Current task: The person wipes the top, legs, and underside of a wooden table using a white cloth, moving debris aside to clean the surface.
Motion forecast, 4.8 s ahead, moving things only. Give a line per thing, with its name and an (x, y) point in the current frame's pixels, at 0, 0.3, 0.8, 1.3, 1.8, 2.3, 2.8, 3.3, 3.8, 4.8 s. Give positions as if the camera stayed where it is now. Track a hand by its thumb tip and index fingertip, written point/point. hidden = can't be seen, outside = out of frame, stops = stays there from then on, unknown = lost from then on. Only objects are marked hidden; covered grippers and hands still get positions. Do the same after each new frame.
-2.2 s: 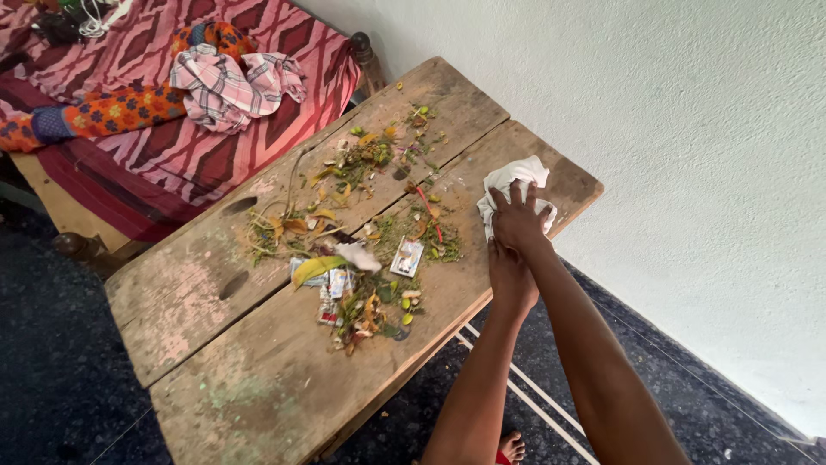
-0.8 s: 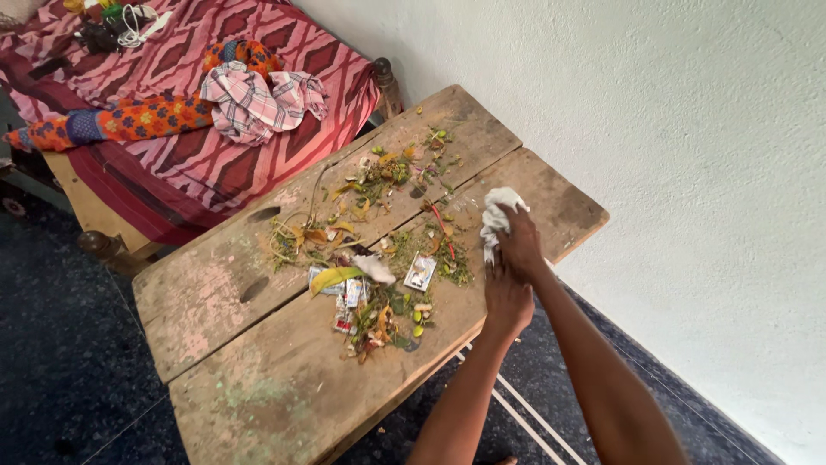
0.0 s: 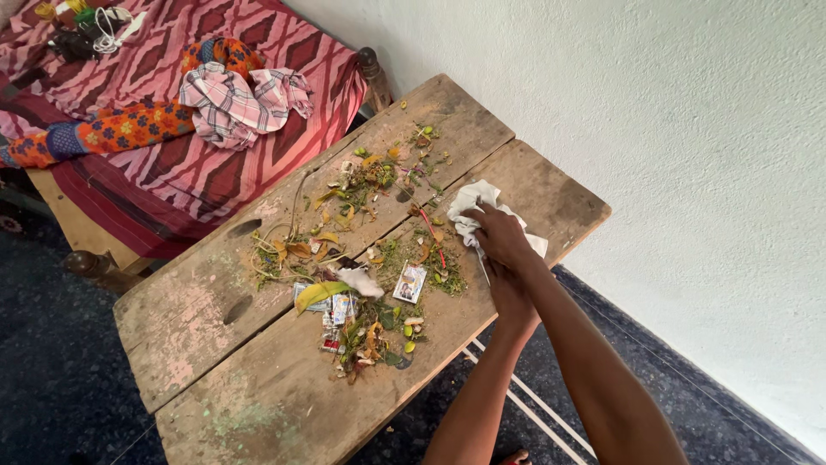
white cloth: (483, 211) (479, 216) (491, 197) (427, 222) (482, 197) (441, 233) (472, 214) (468, 226) (472, 251) (555, 284)
left hand: (548, 277)/(513, 244) (547, 281)/(513, 246) (517, 274)/(512, 237) (474, 266)/(470, 244) (511, 248)/(516, 234) (505, 281)/(502, 260) (516, 282)/(508, 255) (516, 298)/(506, 267) (510, 331)/(501, 297) (534, 342)/(548, 337)
right hand: (478, 234)/(463, 214) (476, 241)/(461, 224) (502, 190)/(496, 171) (436, 214)/(423, 208) (490, 175)/(477, 175) (445, 214)/(434, 210) (471, 209)/(454, 192) (471, 225)/(455, 211) (477, 246)/(463, 229) (564, 260)/(574, 236)

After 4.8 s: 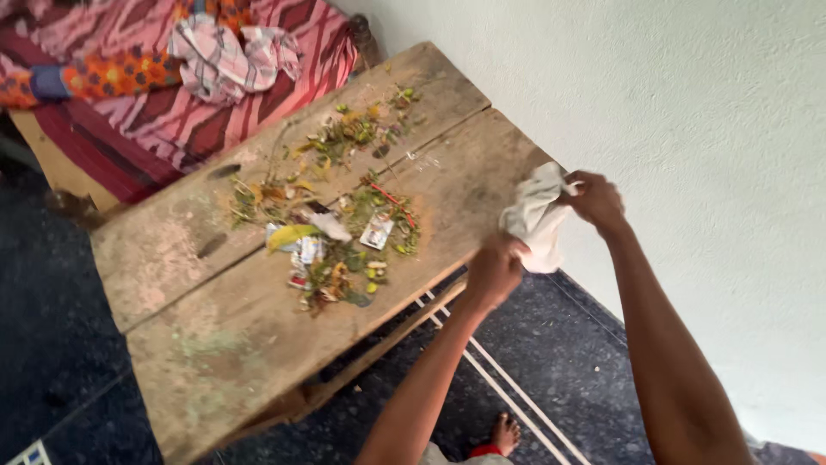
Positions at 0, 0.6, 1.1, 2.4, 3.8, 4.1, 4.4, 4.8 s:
white cloth: (538, 217) (517, 168) (525, 137) (527, 180) (555, 194) (534, 196) (549, 175) (534, 211)
left hand: (515, 263)/(528, 258) (542, 219)/(514, 182) (534, 189)/(507, 155) (545, 168)/(523, 145) (542, 222)/(554, 198) (518, 239)/(526, 210) (532, 215)/(539, 185) (516, 243)/(519, 220)
right hand: (548, 199)/(559, 181) (493, 186)/(486, 168) (490, 133)/(498, 108) (509, 185)/(516, 152) (563, 196)/(589, 179) (532, 212)/(554, 190) (545, 190)/(569, 164) (519, 227)/(550, 206)

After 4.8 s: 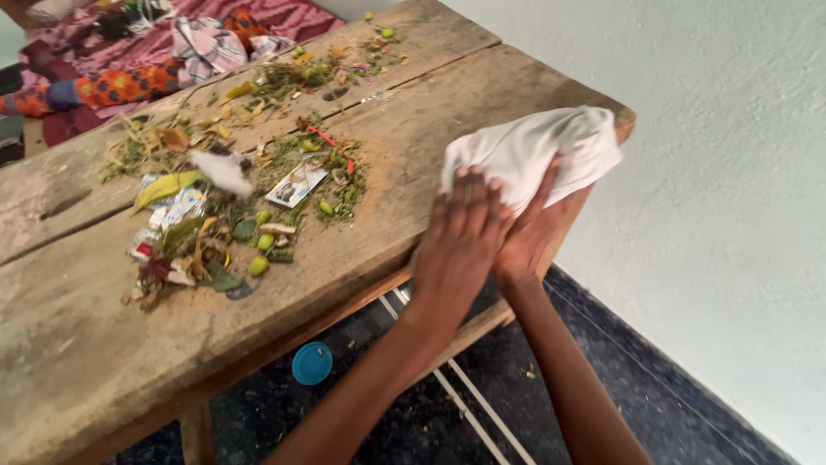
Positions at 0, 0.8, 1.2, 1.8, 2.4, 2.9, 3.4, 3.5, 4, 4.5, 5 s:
white cloth: (523, 161) (435, 237) (469, 248) (453, 287) (496, 258) (605, 217) (615, 200) (611, 203) (560, 270) (563, 239) (559, 243)
left hand: (495, 227)/(494, 177) (393, 285)/(416, 253) (402, 295)/(431, 263) (390, 336)/(396, 301) (442, 303)/(454, 268) (542, 247)/(568, 219) (583, 260)/(571, 226) (572, 262)/(560, 229) (539, 314)/(530, 285) (566, 277)/(543, 252) (556, 271)/(541, 248)
right hand: (498, 195)/(556, 156) (427, 247)/(470, 221) (454, 266)/(490, 225) (428, 303)/(462, 275) (483, 278)/(493, 244) (596, 217)/(621, 187) (592, 200)/(619, 187) (590, 206)/(611, 194) (549, 268)/(557, 269) (568, 229)/(571, 222) (569, 237)/(573, 230)

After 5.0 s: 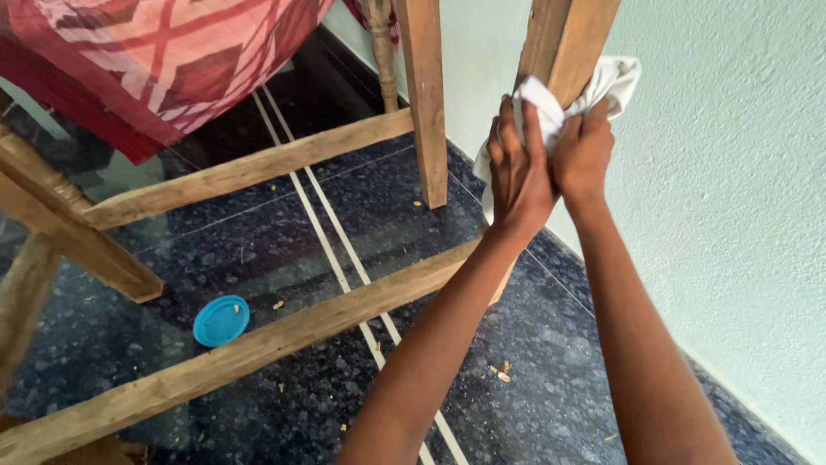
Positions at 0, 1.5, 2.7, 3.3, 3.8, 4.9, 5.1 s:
white cloth: (559, 116) (481, 281) (508, 272) (496, 271) (503, 289) (520, 293) (517, 292)
left hand: (552, 164)/(522, 98) (453, 308)/(460, 268) (477, 294)/(488, 255) (478, 292)/(504, 267) (469, 312)/(482, 283) (491, 345)/(503, 305) (476, 327)/(492, 299)
right hand: (578, 118)/(585, 109) (514, 264)/(522, 260) (535, 265)/(568, 259) (508, 280)/(507, 268) (516, 283)/(521, 272) (553, 254)/(536, 254) (542, 247)/(545, 245)

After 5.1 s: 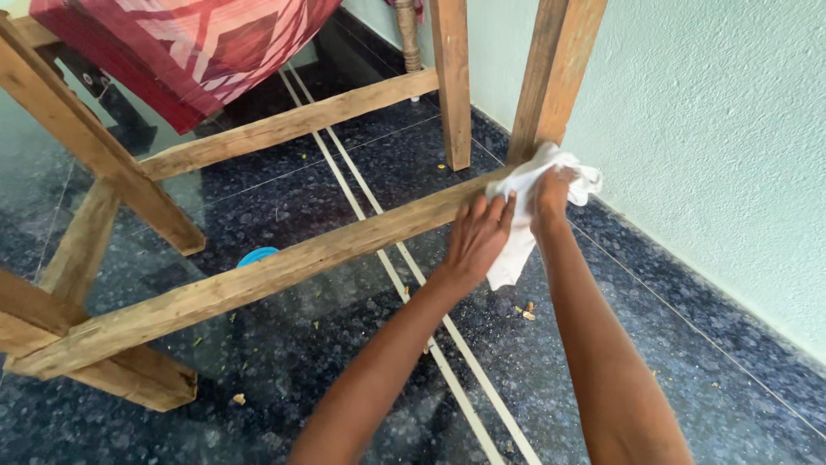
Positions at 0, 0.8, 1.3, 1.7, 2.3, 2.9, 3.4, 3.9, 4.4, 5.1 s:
white cloth: (532, 200) (460, 215) (473, 206) (477, 201) (461, 207) (436, 223) (412, 228) (426, 221) (444, 207) (443, 204)
left hand: (493, 219)/(507, 191) (445, 245)/(425, 193) (445, 214)/(440, 181) (452, 216)/(446, 184) (431, 220)/(429, 186) (404, 234)/(400, 200) (374, 239)/(373, 206) (384, 233)/(382, 199) (399, 236)/(405, 194) (404, 238)/(410, 196)
right hand: (555, 165)/(559, 169) (474, 181)/(477, 193) (496, 174)/(493, 184) (496, 176)/(489, 177) (485, 181)/(483, 189) (445, 204)/(462, 213) (410, 216)/(458, 212) (424, 202)/(468, 205) (446, 188)/(496, 190) (451, 181)/(502, 181)

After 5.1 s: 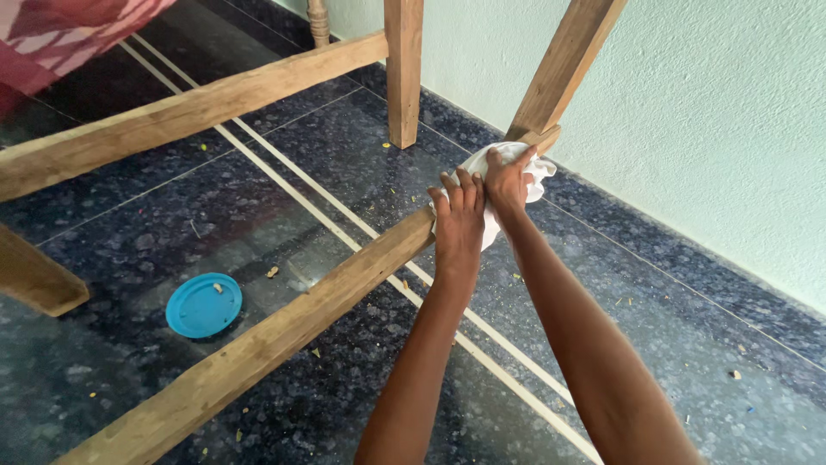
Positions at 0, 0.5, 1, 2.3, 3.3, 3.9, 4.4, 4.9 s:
white cloth: (497, 178) (495, 182) (478, 194) (461, 247) (423, 279) (427, 269) stops
left hand: (467, 223)/(475, 173) (471, 215)/(478, 174) (461, 214)/(461, 176) (436, 266)/(435, 218) (395, 308)/(393, 238) (394, 282)/(397, 232) (396, 284)/(397, 233) (403, 294)/(383, 241)
right hand: (491, 152)/(540, 146) (496, 156)/(541, 157) (499, 175)/(505, 173) (465, 241)/(464, 246) (409, 249)/(457, 237) (407, 230)/(467, 232) (410, 228)/(478, 233) (413, 229)/(486, 228)

